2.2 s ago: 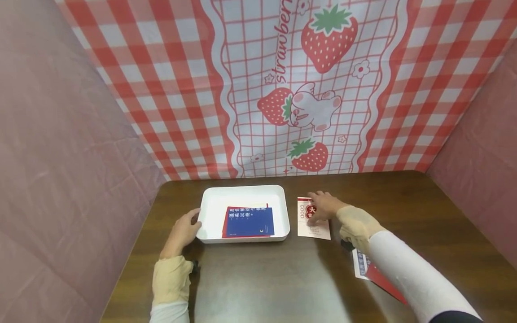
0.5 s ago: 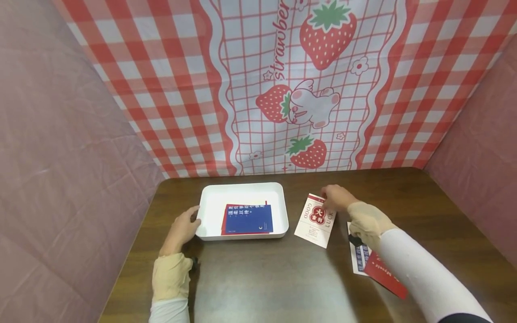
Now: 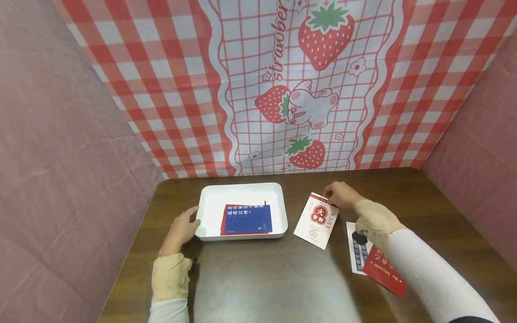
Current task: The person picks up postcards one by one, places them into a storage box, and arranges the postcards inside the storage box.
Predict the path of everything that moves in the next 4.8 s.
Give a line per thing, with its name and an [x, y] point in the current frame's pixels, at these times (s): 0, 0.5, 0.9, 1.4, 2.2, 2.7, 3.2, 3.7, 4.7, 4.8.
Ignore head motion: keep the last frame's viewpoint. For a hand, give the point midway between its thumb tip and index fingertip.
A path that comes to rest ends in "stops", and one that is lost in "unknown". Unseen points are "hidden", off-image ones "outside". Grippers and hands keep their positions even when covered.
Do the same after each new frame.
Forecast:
cream Good Luck postcard: [317, 221] [314, 217] [314, 213] [314, 205] [312, 194] [308, 188] [301, 188] [294, 187] [278, 193] [275, 195]
right hand: [330, 200] [331, 198] [333, 196] [336, 191] [337, 185] [333, 183] [326, 184] [320, 185] [303, 190] [301, 191]

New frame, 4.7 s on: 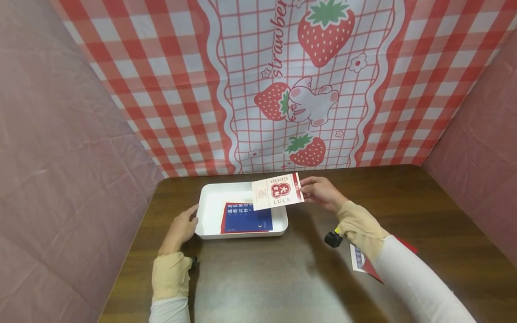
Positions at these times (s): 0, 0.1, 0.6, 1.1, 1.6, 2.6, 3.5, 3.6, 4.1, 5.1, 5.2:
cream Good Luck postcard: [278, 191] [275, 193] [266, 202] [259, 208] [247, 215] stops
right hand: [303, 188] [301, 189] [291, 196] [284, 203] [280, 204] [321, 201] [343, 218] [345, 221] [355, 229] [359, 233] [360, 232]

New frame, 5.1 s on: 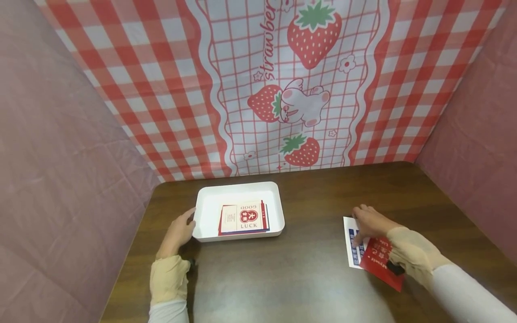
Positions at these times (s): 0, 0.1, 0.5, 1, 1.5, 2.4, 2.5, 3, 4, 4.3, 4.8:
white postcard with blue stripes: [356, 246] [356, 245] [361, 245] [361, 245] [353, 242] [337, 230] [336, 227] [332, 221] [320, 207] [316, 204] [306, 201]
right hand: [354, 230] [355, 229] [359, 229] [361, 225] [359, 218] [356, 212] [356, 210] [356, 205] [347, 197] [343, 195] [338, 194]

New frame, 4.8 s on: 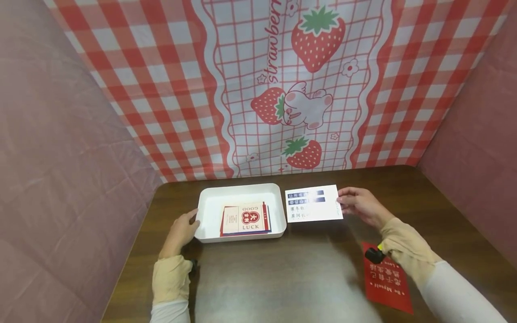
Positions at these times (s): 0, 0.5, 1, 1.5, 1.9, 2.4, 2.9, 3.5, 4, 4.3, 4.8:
white postcard with blue stripes: [313, 204] [309, 200] [303, 200] [296, 199] [288, 199] [282, 200] [274, 202] [264, 206] [257, 209] [255, 211] [251, 216]
right hand: [340, 197] [335, 194] [330, 194] [324, 193] [316, 193] [308, 193] [299, 194] [288, 196] [281, 200] [279, 202] [275, 205]

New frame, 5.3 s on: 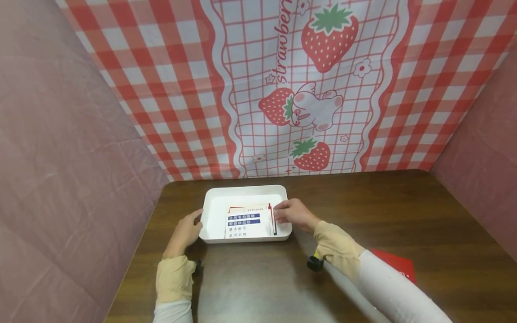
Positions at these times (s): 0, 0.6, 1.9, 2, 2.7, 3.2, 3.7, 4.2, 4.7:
right hand: [279, 211] [283, 215] [300, 213] [301, 214] [312, 215] [323, 215] [334, 216] [346, 223] [353, 231]

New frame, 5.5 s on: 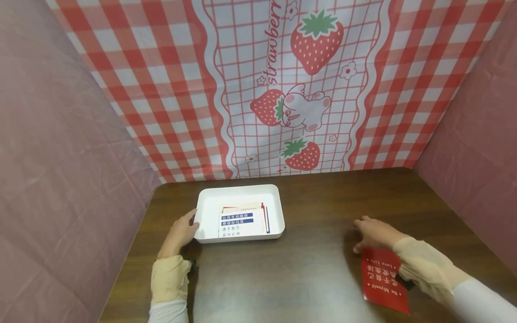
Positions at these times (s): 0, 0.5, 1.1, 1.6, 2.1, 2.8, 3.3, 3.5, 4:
red Be Myself postcard: [385, 278] [380, 277] [385, 277] [383, 272] [383, 276] [377, 276] [367, 269] [366, 267] [360, 252]
right hand: [358, 237] [364, 250] [368, 258] [369, 256] [374, 251] [376, 250] [375, 244] [374, 241] [371, 230]

